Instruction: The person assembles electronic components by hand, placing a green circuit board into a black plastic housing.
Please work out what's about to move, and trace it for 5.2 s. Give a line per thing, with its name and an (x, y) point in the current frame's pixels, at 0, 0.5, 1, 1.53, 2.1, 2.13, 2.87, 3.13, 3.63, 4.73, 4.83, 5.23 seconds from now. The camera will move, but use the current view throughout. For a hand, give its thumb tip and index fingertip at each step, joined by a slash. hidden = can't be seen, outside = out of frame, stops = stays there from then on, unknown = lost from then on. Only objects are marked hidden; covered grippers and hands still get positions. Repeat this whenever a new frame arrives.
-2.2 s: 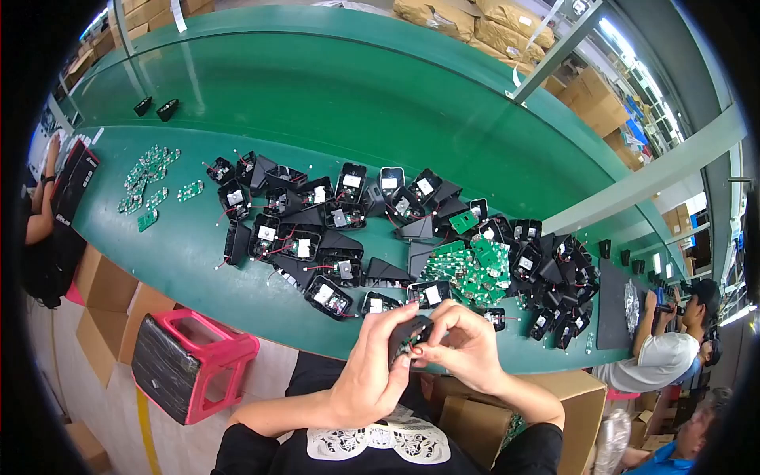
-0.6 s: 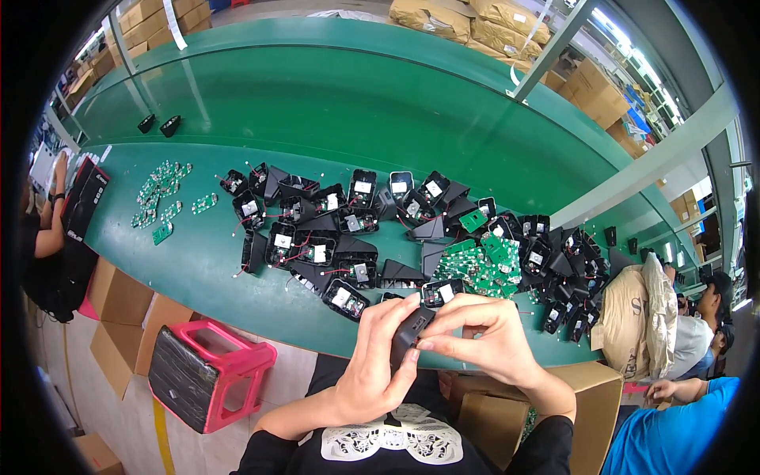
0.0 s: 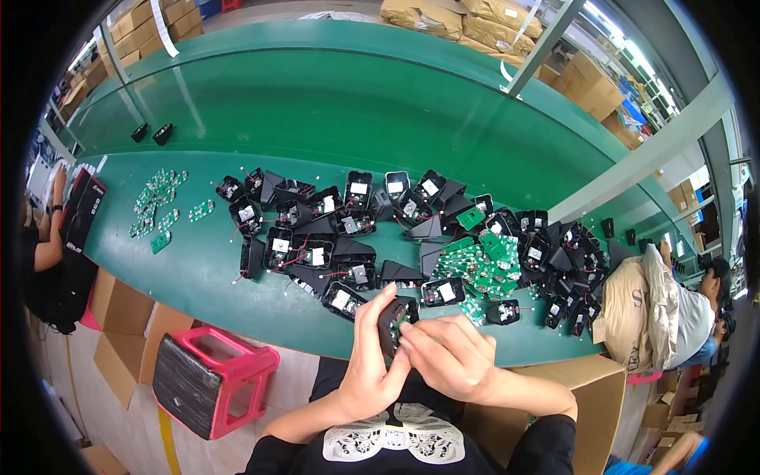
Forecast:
black plastic housing with circuit board: (398, 329) (383, 307) (224, 144) (193, 133) stops
black plastic housing: (357, 190) (357, 190) (357, 190) (357, 190) (351, 117) (355, 120) (408, 334) (410, 338) (410, 338) (421, 345) stops
green circuit board: hidden hidden hidden hidden (478, 277) (481, 278) (458, 333) (444, 343) (446, 343) (431, 347) stops
left hand: (404, 346)/(386, 291) (376, 304)/(380, 263) (221, 134)/(223, 131) (344, 186)/(368, 159) (354, 126)/(351, 126) (360, 115)/(354, 125) (405, 340)/(424, 314) (408, 346)/(431, 319) (404, 344)/(427, 319) (413, 341)/(433, 316) (425, 354)/(434, 321) (434, 362)/(437, 320)
right hand: (415, 340)/(408, 327) (447, 308)/(434, 292) (476, 279)/(471, 270) (512, 250)/(508, 238) (473, 292)/(490, 269) (475, 291)/(492, 270) (482, 314)/(461, 304) (468, 320)/(449, 311) (471, 320)/(453, 310) (459, 339)/(453, 322) (452, 341)/(447, 326) (449, 345)/(441, 329)

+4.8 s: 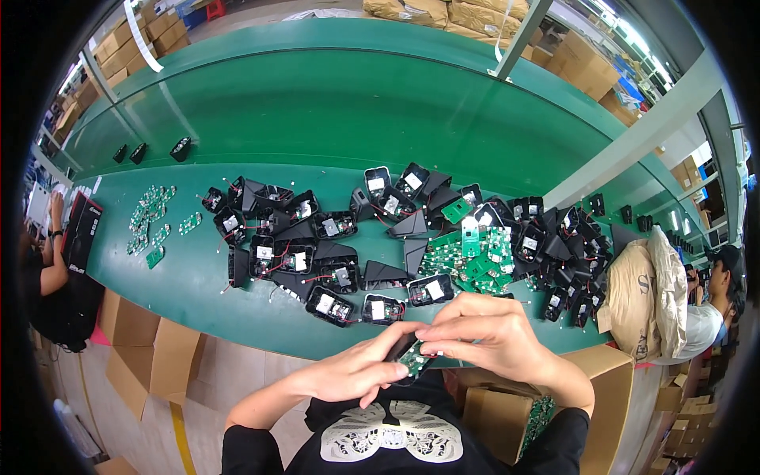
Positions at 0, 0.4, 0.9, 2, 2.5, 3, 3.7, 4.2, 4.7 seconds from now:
black plastic housing: (405, 356) (404, 352) (404, 356) (402, 338) (397, 329) (403, 339) (400, 344) (410, 341) (418, 339)
green circuit board: (414, 357) (412, 357) (410, 361) (402, 337) (398, 330) (400, 336) (403, 345) (411, 341) (419, 339)
left hand: (406, 361)/(419, 324) (415, 369)/(420, 324) (406, 367)/(420, 317) (400, 342)/(409, 297) (391, 329)/(393, 291) (384, 359)/(414, 313) (396, 358)/(402, 299) (407, 356)/(405, 294) (419, 362)/(410, 299)
right hand: (432, 348)/(424, 333) (428, 353)/(416, 337) (428, 348)/(420, 334) (441, 342)/(437, 282) (411, 333)/(408, 298) (425, 358)/(421, 360) (430, 346)/(420, 338) (429, 354)/(425, 341) (434, 347)/(431, 346)

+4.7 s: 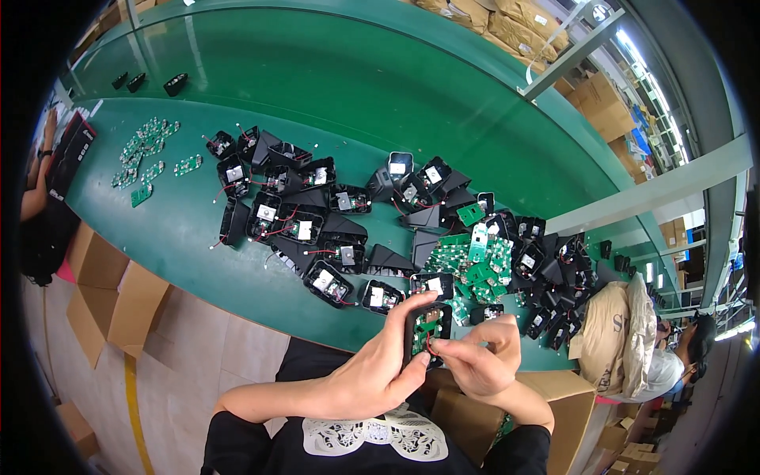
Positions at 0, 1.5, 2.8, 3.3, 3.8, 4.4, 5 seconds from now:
black plastic housing: (427, 334) (405, 324) (408, 334) (399, 323) (321, 176) (203, 80) (203, 80)
black plastic housing: (400, 167) (400, 167) (400, 167) (400, 167) (400, 167) (400, 167) (384, 169)
green circuit board: (427, 334) (408, 326) hidden hidden (326, 177) hidden hidden
left hand: (425, 357)/(427, 292) (407, 345)/(407, 281) (412, 349)/(412, 296) (398, 338)/(403, 287) (321, 184)/(312, 141) (207, 67)/(193, 54) (373, 180)/(384, 166)
right hand: (437, 344)/(440, 343) (425, 329)/(425, 321) (425, 342)/(432, 334) (417, 339)/(419, 328) (421, 267)/(411, 237) (523, 269)/(523, 257) (497, 290)/(501, 280)

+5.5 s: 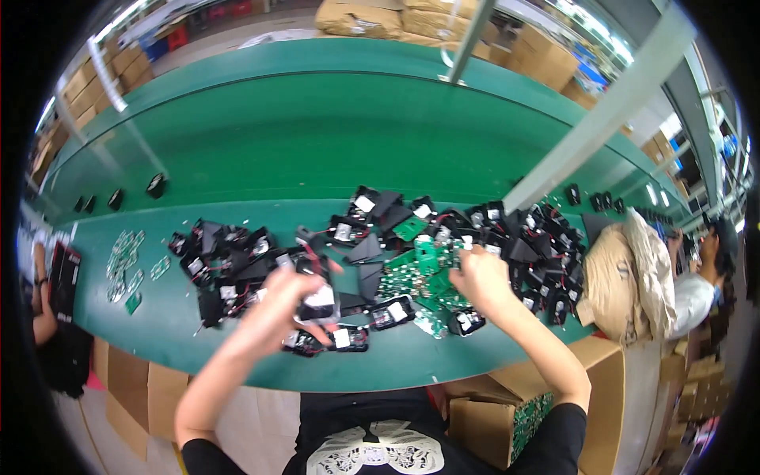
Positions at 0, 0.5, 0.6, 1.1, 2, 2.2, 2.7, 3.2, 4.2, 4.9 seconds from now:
black plastic housing: (315, 297) (353, 354) (354, 353) (350, 341) (351, 348) (349, 348) (355, 362) (355, 368) (364, 366) (364, 368)
green circuit board: (457, 259) (428, 295) (414, 330) (387, 354) (374, 365) (374, 364) (368, 365) (366, 369) (373, 371) (375, 369)
left hand: (318, 276)/(330, 267) (357, 357)/(366, 329) (348, 360)/(362, 326) (344, 351)/(357, 315) (343, 354)/(367, 318) (345, 355)/(365, 317) (369, 382)/(369, 325) (368, 376)/(366, 334) (374, 375)/(376, 327) (376, 382)/(381, 332)
right hand: (458, 269)/(466, 262) (446, 290)/(429, 280) (428, 309)/(409, 309) (404, 335)/(392, 339) (392, 354)/(383, 339) (392, 351)/(382, 340) (387, 360)/(389, 343) (382, 367)/(377, 344) (395, 361)/(391, 347) (398, 358)/(395, 345)

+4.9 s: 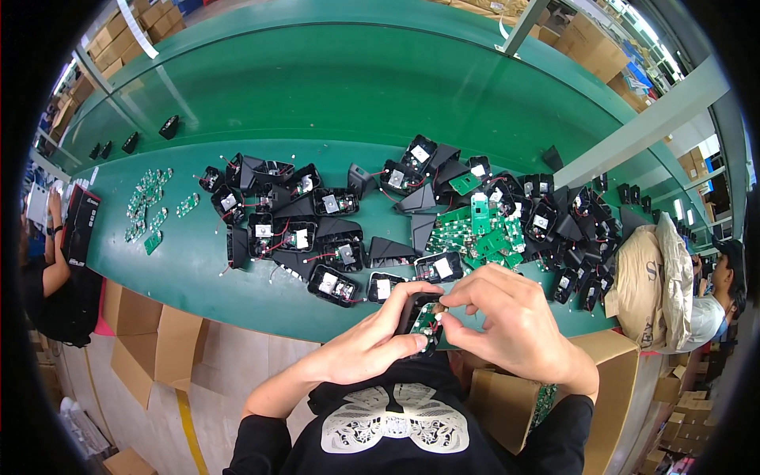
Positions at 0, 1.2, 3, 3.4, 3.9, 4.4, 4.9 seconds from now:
black plastic housing: (420, 322) (422, 329) (427, 329) (407, 304) (409, 323) (415, 328) (406, 338)
left hand: (425, 339)/(435, 287) (409, 327)/(443, 305) (427, 350)/(424, 289) (410, 303)/(410, 267) (410, 344)/(408, 277) (416, 348)/(411, 282) (418, 345)/(406, 300)
right hand: (452, 316)/(455, 301) (432, 357)/(431, 358) (435, 339)/(449, 324) (431, 325)/(421, 315) (428, 323)/(426, 313) (430, 339)/(424, 326) (426, 339)/(432, 328)

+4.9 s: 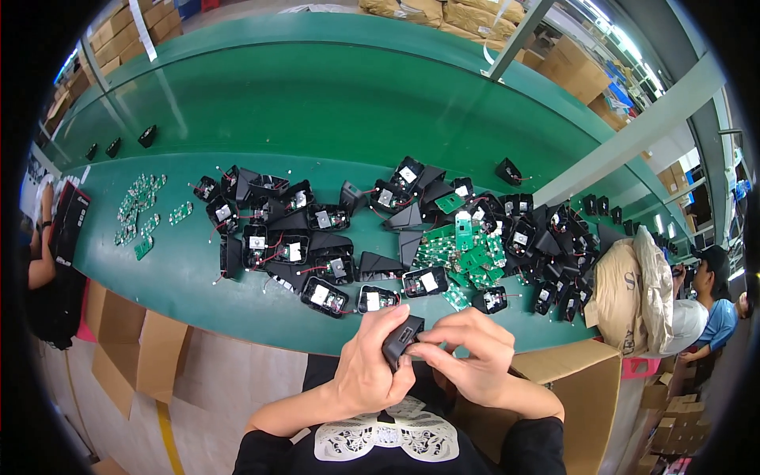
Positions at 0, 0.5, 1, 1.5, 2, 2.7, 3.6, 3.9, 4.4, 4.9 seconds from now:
black plastic housing: (401, 341) (395, 334) (395, 334) (392, 335) (386, 329) (379, 328) (198, 136) (190, 130) stops
black plastic housing: (388, 197) (388, 197) (388, 197) (388, 197) (388, 197) (388, 197) (388, 197) (388, 197) (388, 203) (399, 172)
green circuit board: (463, 232) (463, 232) (463, 232) (463, 232) (463, 232) (463, 232) (463, 232) (463, 232) (461, 228) (494, 225)
left hand: (410, 351)/(400, 305) (398, 344)/(388, 300) (399, 344)/(387, 299) (396, 346)/(383, 297) (393, 346)/(380, 292) (387, 345)/(376, 290) (205, 137)/(202, 138) (161, 130)/(148, 129) (373, 213)/(393, 192) (406, 176)/(405, 168)
right hand: (418, 343)/(424, 332) (409, 339)/(413, 329) (411, 339)/(417, 329) (415, 347)/(407, 333) (412, 345)/(405, 326) (409, 341)/(400, 323) (466, 261)/(462, 250) (501, 245)/(500, 233) (458, 253)/(475, 247) (500, 233)/(501, 230)

